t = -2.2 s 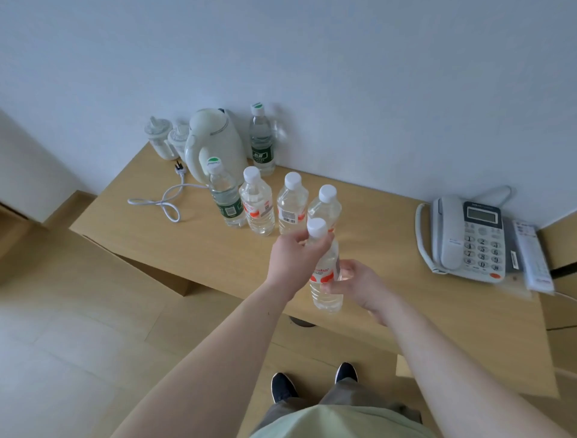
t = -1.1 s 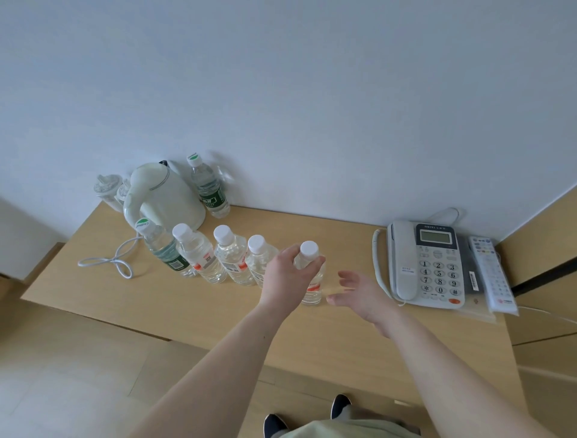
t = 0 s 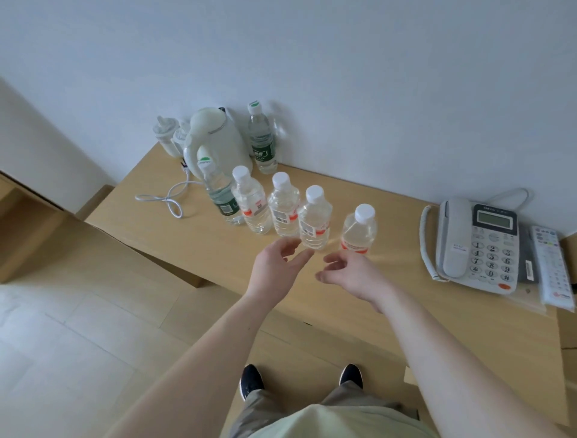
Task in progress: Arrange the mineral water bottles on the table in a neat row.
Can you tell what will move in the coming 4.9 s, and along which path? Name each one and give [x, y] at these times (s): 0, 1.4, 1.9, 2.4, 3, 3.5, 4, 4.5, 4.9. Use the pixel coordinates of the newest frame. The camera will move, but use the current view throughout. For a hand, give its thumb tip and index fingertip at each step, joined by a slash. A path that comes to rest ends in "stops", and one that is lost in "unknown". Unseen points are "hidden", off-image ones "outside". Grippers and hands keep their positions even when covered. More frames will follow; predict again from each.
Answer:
clear water bottle with green label: [222, 192] [222, 192] [226, 182] [258, 152] [277, 140] [281, 135] [272, 124] stops
left hand: [310, 250]/[300, 240] [218, 170]/[222, 152] [223, 162]/[235, 156] [256, 135]/[269, 130] [278, 123]/[291, 120] [280, 117]/[296, 115] [277, 134]/[282, 123] [264, 166]/[268, 160] [249, 188]/[261, 178]
right hand: [314, 275]/[322, 260] [230, 173]/[238, 150] [229, 166]/[245, 144] [255, 152]/[277, 132] [279, 142]/[298, 127] [288, 136]/[306, 121] [272, 154]/[289, 133] [258, 178]/[269, 161] [255, 188]/[264, 167]

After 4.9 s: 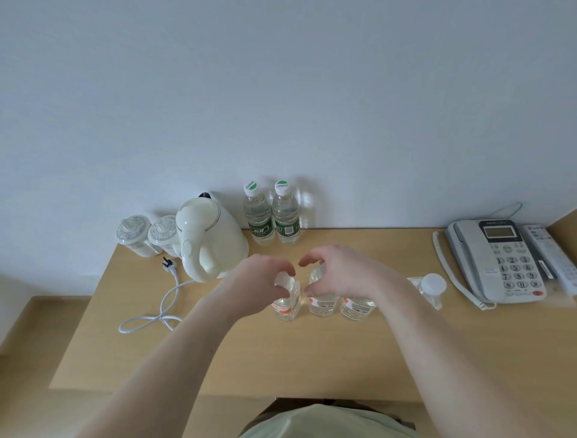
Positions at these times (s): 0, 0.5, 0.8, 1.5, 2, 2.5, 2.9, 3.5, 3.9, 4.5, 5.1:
clear water bottle with red label: [286, 297] [293, 286] [300, 259] [313, 217] [316, 208] [323, 204] stops
clear water bottle with red label: [322, 297] [322, 297] [322, 297] [322, 297] [322, 297] [322, 297] [322, 297] [322, 297] [325, 293] [329, 276] [337, 229]
left hand: [288, 288]/[295, 270] [296, 273]/[301, 259] [305, 248]/[309, 236] [315, 207]/[320, 200] [323, 200]/[324, 189] [320, 191]/[321, 175] [312, 204]/[312, 191] [324, 256]/[327, 236] [324, 281]/[343, 263] [334, 254]/[346, 242] [342, 206]/[352, 199]
right hand: [303, 291]/[297, 259] [312, 267]/[313, 238] [325, 249]/[328, 224] [334, 221]/[338, 203] [336, 221]/[339, 203] [339, 227]/[342, 208] [339, 248]/[342, 228] [344, 276]/[345, 250] [341, 287]/[343, 254] [347, 262]/[351, 232] [352, 228]/[358, 206]

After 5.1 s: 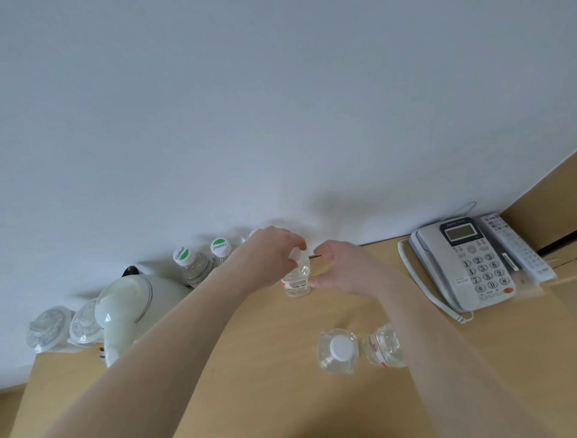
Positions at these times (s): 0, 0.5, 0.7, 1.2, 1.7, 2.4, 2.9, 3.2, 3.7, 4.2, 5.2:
clear water bottle with red label: [296, 273] [299, 260] [300, 260] [295, 252] stops
clear water bottle with red label: [339, 350] [339, 350] [339, 350] [339, 350] [336, 348] [333, 320] [341, 275] [338, 251] [334, 243] [326, 245] [326, 245]
left hand: [294, 255]/[304, 243] [296, 238]/[306, 226] [298, 239]/[305, 223] [313, 302]/[320, 285] [338, 372]/[346, 327] [341, 334]/[342, 298] [348, 281]/[347, 257] [345, 258]/[343, 236] [335, 247]/[327, 221] [337, 255]/[315, 217] [319, 330]/[324, 315]
right hand: [309, 281]/[313, 248] [312, 272]/[317, 243] [317, 278]/[319, 248] [332, 310]/[332, 272] [357, 334]/[341, 297] [372, 314]/[357, 278] [366, 286]/[359, 254] [371, 275]/[359, 249] [369, 276]/[358, 252] [380, 300]/[369, 275] [408, 372]/[376, 321]

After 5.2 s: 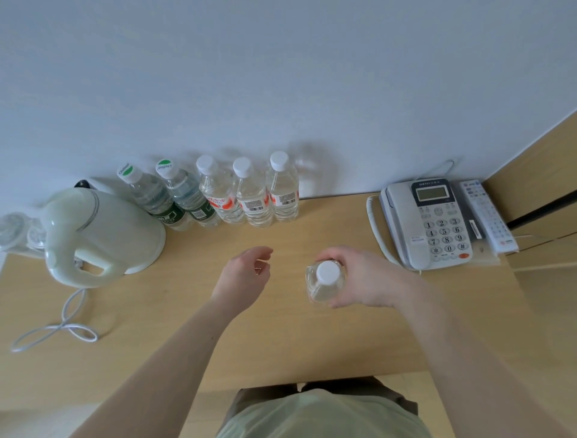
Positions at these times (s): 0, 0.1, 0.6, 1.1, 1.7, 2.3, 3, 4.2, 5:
clear water bottle with red label: [325, 281] [323, 275] [325, 220] [317, 193] [315, 182] [311, 176] stops
clear water bottle with green label: [188, 193] [188, 193] [188, 193] [188, 193] [188, 193] [188, 193] [188, 193] [164, 193] [146, 188]
left hand: [263, 266]/[271, 253] [262, 262]/[271, 250] [259, 243]/[267, 233] [266, 221]/[272, 211] [262, 232]/[269, 226] [261, 234]/[268, 229] [185, 193]/[190, 186] [157, 173]/[184, 171] [170, 172]/[182, 161]
right hand: [328, 307]/[312, 260] [325, 299]/[312, 258] [315, 239]/[314, 209] [318, 206]/[310, 182] [314, 196]/[308, 162] [314, 193]/[332, 160] [239, 235]/[240, 217] [205, 196]/[206, 177] [215, 201]/[215, 186]

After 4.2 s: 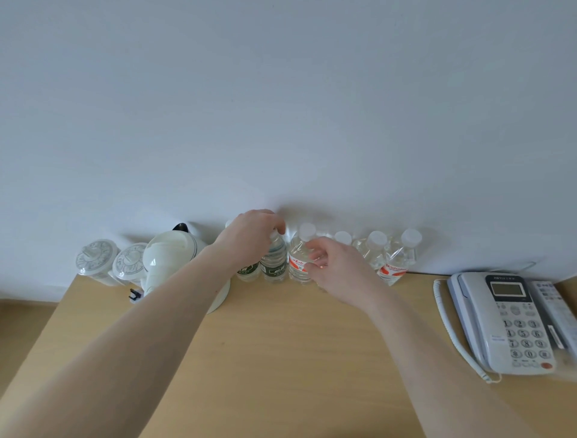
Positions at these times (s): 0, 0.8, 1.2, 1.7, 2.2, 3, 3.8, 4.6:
clear water bottle with green label: [274, 256] [275, 255] [277, 254] [297, 247] stops
clear water bottle with red label: [303, 253] [303, 253] [303, 253] [303, 253] [302, 256] [302, 256] [308, 274] [308, 274]
clear water bottle with red label: [342, 242] [342, 242] [342, 242] [342, 242] [342, 242] [342, 242] [337, 263] [339, 262]
left hand: [260, 231]/[281, 232] [268, 232]/[278, 221] [268, 231]/[278, 223] [309, 237]/[315, 215] [306, 235]/[314, 225] [306, 234]/[312, 217] [336, 239]/[345, 231] [346, 241]/[349, 223]
right hand: [307, 263]/[306, 244] [313, 268]/[310, 252] [309, 273]/[305, 257] [320, 273]/[313, 261] [328, 279]/[322, 266] [331, 277]/[325, 265] [369, 287]/[354, 280] [366, 287]/[353, 280]

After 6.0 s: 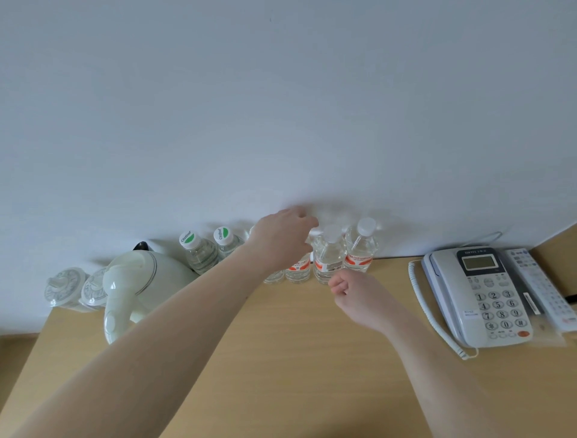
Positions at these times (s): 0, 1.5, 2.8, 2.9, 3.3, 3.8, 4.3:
clear water bottle with red label: [329, 253] [331, 259] [329, 257] [329, 257] [330, 266] stops
left hand: [309, 239]/[314, 220] [340, 238]/[338, 220] [310, 228]/[335, 231] [313, 228]/[336, 230] [374, 230]/[372, 207] [370, 230]/[374, 215] [356, 230]/[375, 224]
right hand: [341, 291]/[328, 285] [351, 286]/[339, 276] [351, 278]/[342, 268] [353, 280]/[343, 270] [365, 282]/[355, 272] stops

